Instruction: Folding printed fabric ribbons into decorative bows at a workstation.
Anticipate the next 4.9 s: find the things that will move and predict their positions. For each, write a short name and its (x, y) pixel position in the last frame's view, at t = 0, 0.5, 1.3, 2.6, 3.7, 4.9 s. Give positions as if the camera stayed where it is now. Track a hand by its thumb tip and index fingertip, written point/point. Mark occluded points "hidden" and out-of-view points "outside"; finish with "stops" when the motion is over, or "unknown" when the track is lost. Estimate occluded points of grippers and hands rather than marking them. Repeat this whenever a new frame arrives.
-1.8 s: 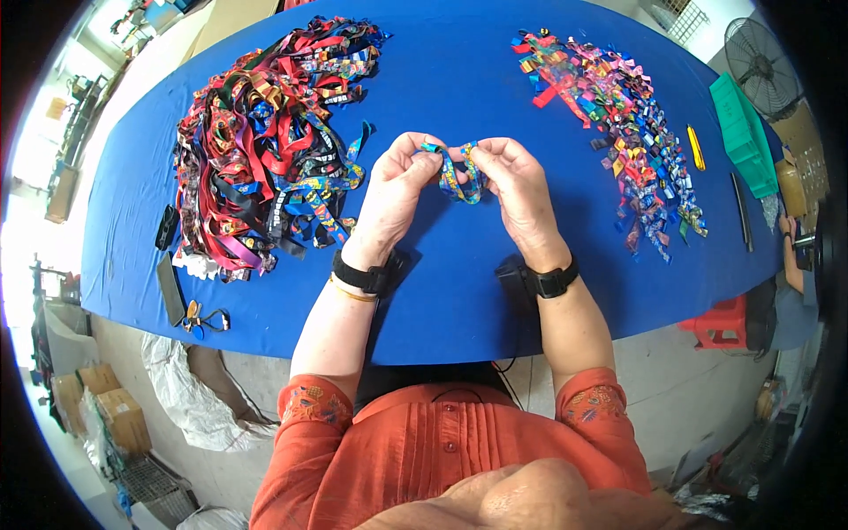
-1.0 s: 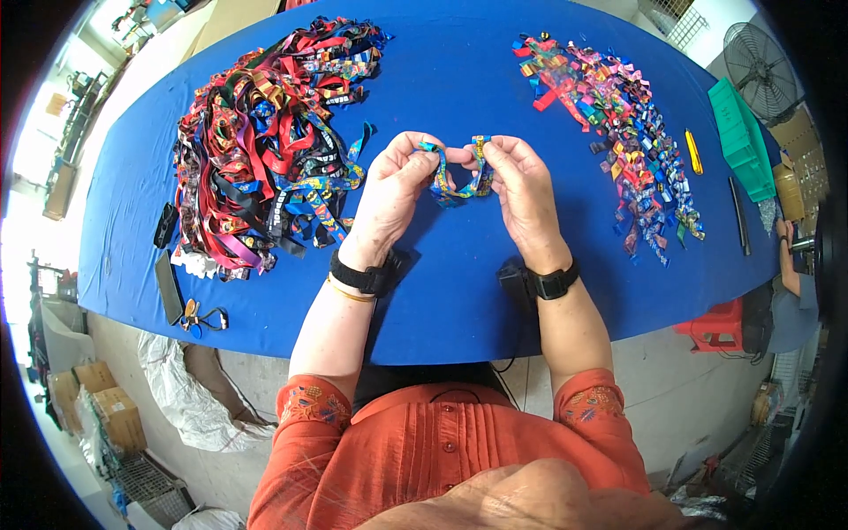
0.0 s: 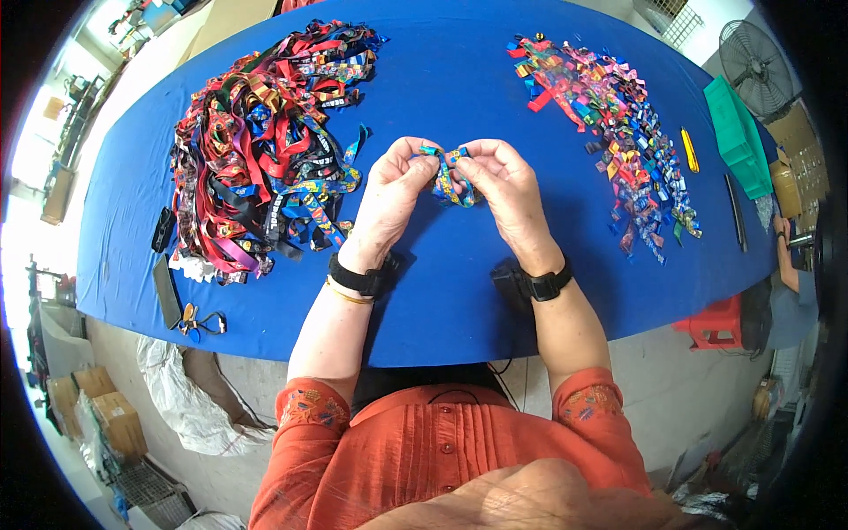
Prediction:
blue and yellow printed ribbon: (449, 179) (452, 181) (446, 157) (453, 174) (471, 195) (450, 180)
left hand: (436, 158)/(443, 151) (426, 150)/(433, 144) (402, 139)/(402, 134) (443, 160)/(447, 155) (462, 177)/(459, 170) (440, 166)/(436, 161)
right hand: (465, 159)/(463, 151) (485, 148)/(481, 144) (505, 140)/(504, 140) (470, 160)/(466, 152) (474, 155)/(461, 171) (462, 175)/(464, 172)

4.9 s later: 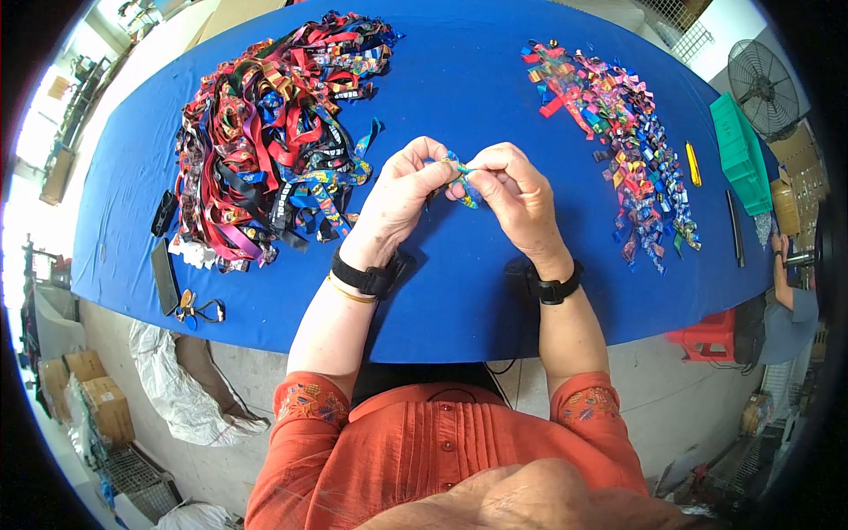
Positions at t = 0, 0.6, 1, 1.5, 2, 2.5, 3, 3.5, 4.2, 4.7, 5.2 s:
left hand: (453, 164)/(449, 159) (451, 160)/(445, 156) (456, 160)/(449, 156) (464, 166)/(458, 160) (465, 163)/(459, 159) (455, 164)/(449, 166) (450, 167)/(438, 168) (455, 175)/(437, 174) (466, 193)/(440, 183) (453, 183)/(436, 178) (448, 185)/(435, 180)
right hand: (476, 174)/(477, 171) (478, 167)/(484, 145) (468, 173)/(464, 160) (474, 172)/(469, 163) (480, 161)/(472, 157) (477, 163)/(472, 155) (475, 186)/(474, 179) (477, 185)/(474, 180) (486, 171)/(482, 162) (494, 156)/(480, 157) (491, 157)/(478, 160)

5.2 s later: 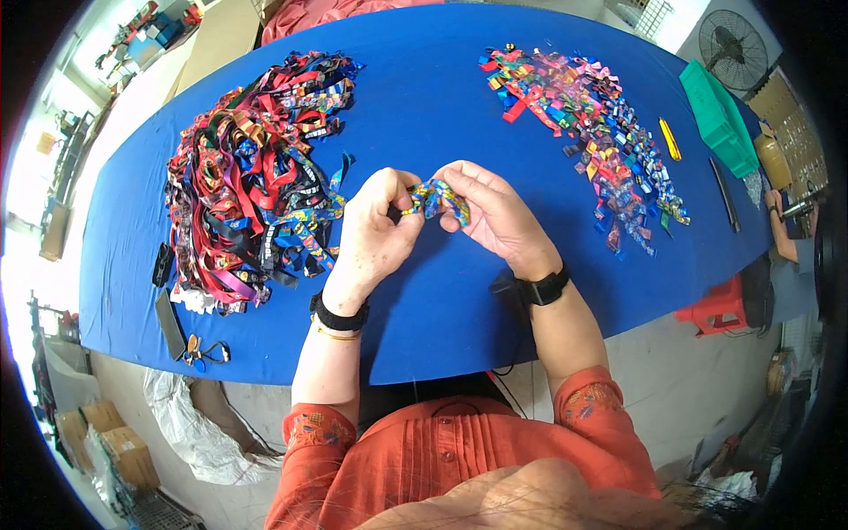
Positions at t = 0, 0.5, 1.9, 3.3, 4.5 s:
left hand: (416, 207)/(401, 205) (425, 214)/(398, 208) (432, 213)/(403, 207) (430, 209)/(409, 205) (425, 201)/(409, 204)
right hand: (452, 173)/(440, 178) (445, 196)/(442, 176) (445, 190)/(437, 179) (442, 195)/(442, 196) (439, 210)/(448, 206)

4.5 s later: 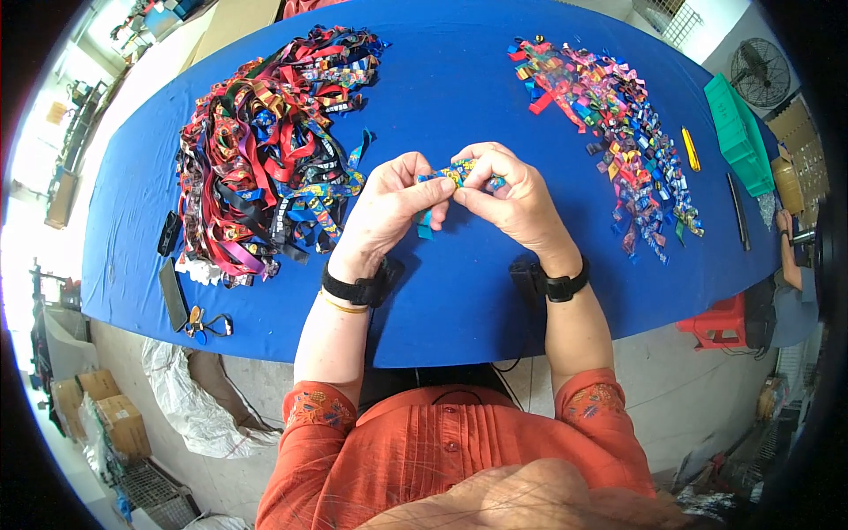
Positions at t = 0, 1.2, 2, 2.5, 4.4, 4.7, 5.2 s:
blue and yellow printed ribbon: (456, 174) (467, 187) (451, 179) (465, 179) (474, 197) stops
left hand: (448, 185)/(432, 186) (455, 206)/(417, 202) (446, 188)/(421, 194) (442, 186)/(424, 194) (447, 204)/(449, 204) (453, 207)/(452, 206) (455, 209)/(454, 207)
right hand: (462, 195)/(471, 192) (468, 198)/(459, 168) (469, 176)/(462, 167) (490, 154)/(478, 168) (473, 183)/(462, 181) stops

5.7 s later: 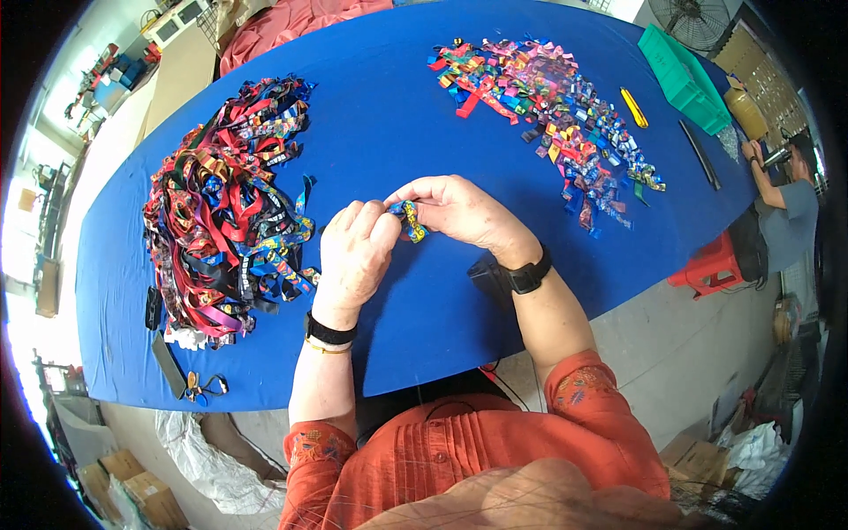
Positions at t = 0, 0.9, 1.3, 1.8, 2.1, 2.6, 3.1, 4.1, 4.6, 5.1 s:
blue and yellow printed ribbon: (408, 219) (417, 217) (411, 208) (402, 197) (393, 190) (397, 199) (403, 196) (394, 204) (398, 208) (395, 201)
left hand: (391, 233)/(387, 232) (397, 231)/(393, 229) (392, 222)/(383, 220) (379, 214)/(383, 208) (374, 215)/(377, 207) (368, 198)/(378, 184) (389, 206)/(382, 204) (391, 208)/(374, 201) (398, 206)/(390, 202) (382, 197)/(383, 191)
right hand: (408, 212)/(387, 207) (408, 200)/(397, 202) (412, 191)/(404, 193) (410, 180)/(406, 181) (416, 186)/(413, 183) (415, 183)/(412, 181) (414, 183)/(415, 177) (403, 188)/(406, 185) (405, 186)/(406, 184) (403, 186)/(401, 191)

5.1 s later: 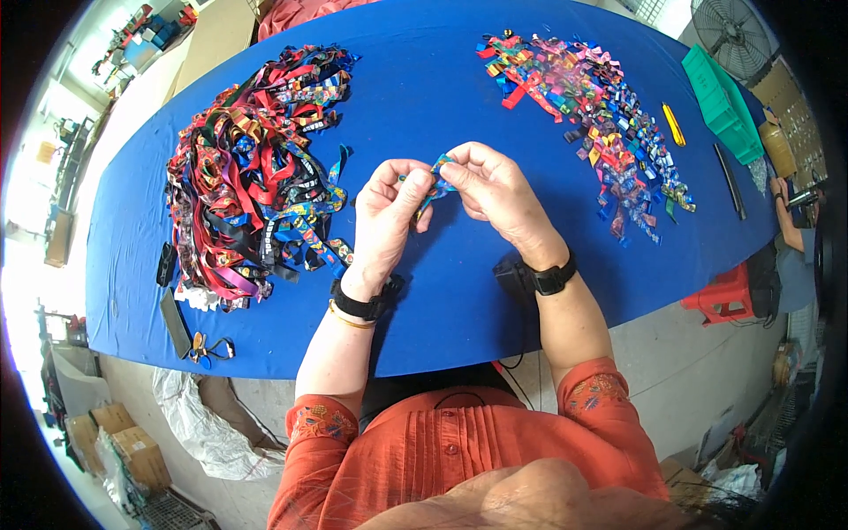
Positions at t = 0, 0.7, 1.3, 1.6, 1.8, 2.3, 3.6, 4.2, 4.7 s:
blue and yellow printed ribbon: (437, 182) (433, 177) (431, 175) (415, 165) (422, 166) (431, 170) stops
left hand: (426, 175)/(426, 170) (412, 178)/(413, 183) (437, 183)/(432, 170) (412, 172)/(413, 169) (417, 173)/(415, 173) (422, 176)/(424, 169) (422, 173)/(433, 176) (415, 171)/(429, 173) (414, 167)/(427, 179)
right hand: (447, 167)/(444, 172) (457, 154)/(456, 157) (454, 154)/(454, 152) (440, 172)/(440, 162) (440, 171)/(438, 166) (449, 164)/(442, 169) (450, 163)/(447, 163) stops

